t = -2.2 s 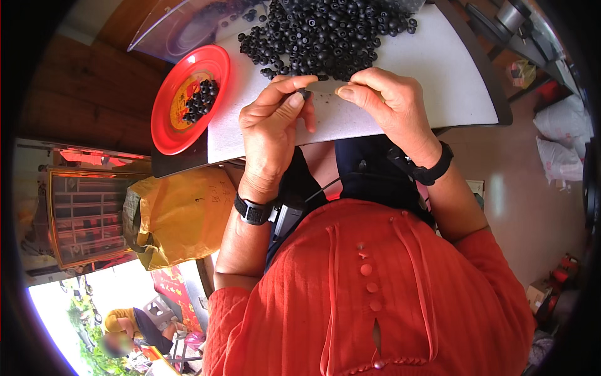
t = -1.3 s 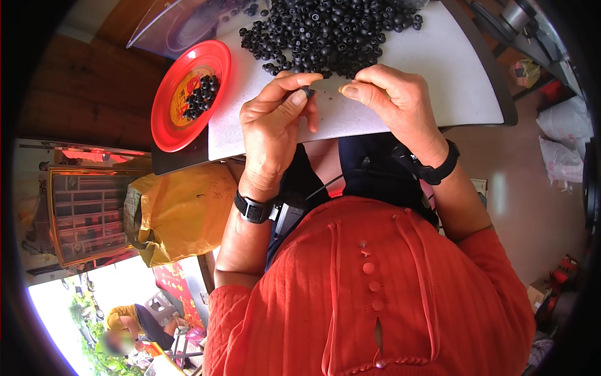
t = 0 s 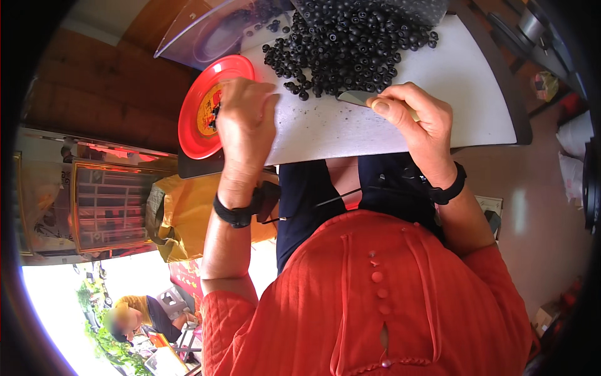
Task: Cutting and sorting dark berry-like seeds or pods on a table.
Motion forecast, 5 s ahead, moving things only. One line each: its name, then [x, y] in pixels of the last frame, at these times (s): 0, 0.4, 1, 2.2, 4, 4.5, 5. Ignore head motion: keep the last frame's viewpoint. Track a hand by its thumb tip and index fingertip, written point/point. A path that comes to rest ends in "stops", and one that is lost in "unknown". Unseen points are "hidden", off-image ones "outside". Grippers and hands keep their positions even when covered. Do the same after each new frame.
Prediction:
small knife: [362, 98] [359, 102] [357, 102] [354, 104] [350, 106] [349, 113] [347, 107]
dark round pod: [303, 95] [299, 99] [305, 111] [312, 110] [320, 115] stops
left hand: [273, 99]/[272, 91] [298, 103]/[296, 96] [298, 122]/[300, 107] [317, 114]/[318, 102] [319, 112]/[330, 97] stops
right hand: [373, 101]/[381, 101] [370, 104]/[378, 103] [368, 104]/[376, 103] [365, 106]/[377, 106] [363, 106]/[372, 109] [357, 114]/[372, 113] [361, 108]/[371, 109]

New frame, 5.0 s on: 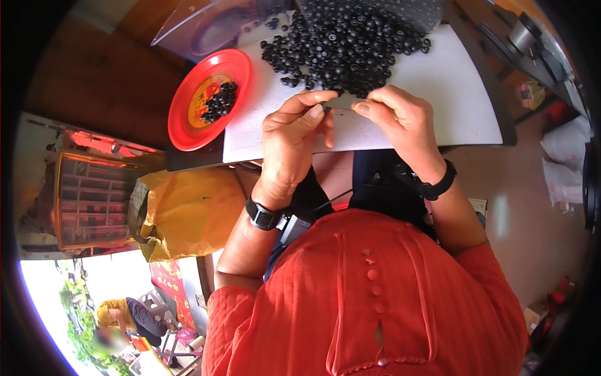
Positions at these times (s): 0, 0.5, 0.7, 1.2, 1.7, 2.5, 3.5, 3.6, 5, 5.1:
dark round pod: [325, 108] [231, 83] [230, 66] stops
dark round pod: hidden [296, 83] [296, 83] [295, 89] [296, 103] [323, 104] [328, 107] [328, 107] hidden hidden
left hand: [319, 107]/[331, 94] [231, 88]/[234, 75] [280, 88]/[283, 76] [297, 97]/[294, 89] [291, 108]/[294, 100] [318, 107]/[324, 94] [323, 107]/[335, 90] [323, 107]/[335, 91] [291, 95]/[294, 82] [297, 93]/[300, 81]

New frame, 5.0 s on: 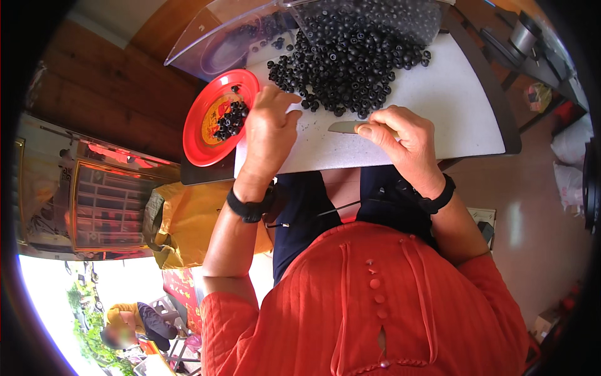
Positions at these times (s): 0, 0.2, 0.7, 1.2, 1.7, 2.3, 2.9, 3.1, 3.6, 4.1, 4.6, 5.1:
dark round pod: [306, 103] [305, 104] [301, 106] [300, 109] [297, 123] [296, 122] [309, 123] [314, 123] [327, 125] stops
left hand: [295, 114]/[297, 102] [301, 112]/[303, 100] [298, 114]/[297, 106] [299, 116]/[303, 104] [299, 130]/[299, 121] [291, 122]/[288, 117] [291, 117]/[295, 113] [289, 125]/[293, 121] [318, 122]/[330, 111] [325, 125]/[335, 109] [326, 127]/[337, 109] [322, 126]/[336, 113]

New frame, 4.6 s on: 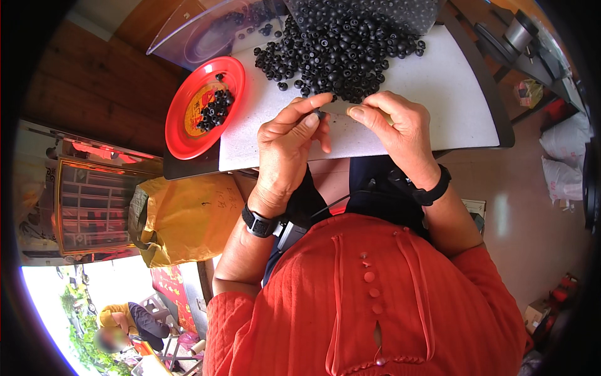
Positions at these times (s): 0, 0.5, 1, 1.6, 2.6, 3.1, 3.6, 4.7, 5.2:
small knife: [342, 109] [339, 115] [364, 103] [383, 106] [348, 108] [348, 111] [346, 113] [348, 114] [371, 111]
dark round pod: hidden hidden [307, 92] [304, 89] [321, 108] [321, 113] [322, 116] [322, 118] [243, 94]
left hand: [316, 116]/[327, 97] [312, 115]/[327, 102] [215, 107]/[219, 90] [301, 97]/[299, 88] [317, 109]/[326, 98] [318, 115]/[327, 100] [321, 119]/[333, 102] [322, 118]/[334, 106] [243, 103]/[251, 85]
right hand: [354, 109]/[365, 113] [351, 114]/[362, 114] [377, 111]/[381, 107] [398, 112]/[399, 105] [360, 109]/[371, 116] [359, 113]/[371, 119] [356, 114]/[369, 121] [358, 115]/[373, 122] [377, 114]/[383, 117]

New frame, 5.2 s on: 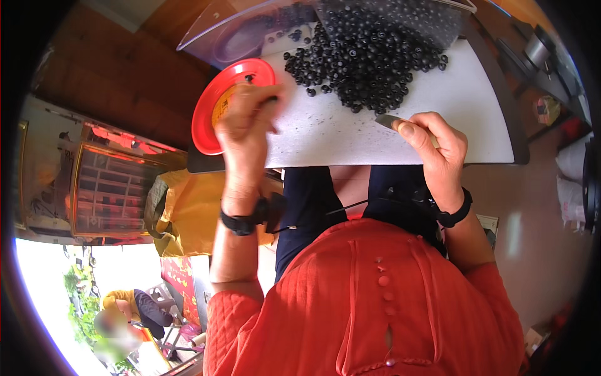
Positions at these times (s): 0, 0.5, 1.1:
dark round pod: [356, 109] [356, 109] [345, 126]
left hand: [271, 107]/[279, 90] [338, 114]/[340, 103] [338, 123]/[333, 119]

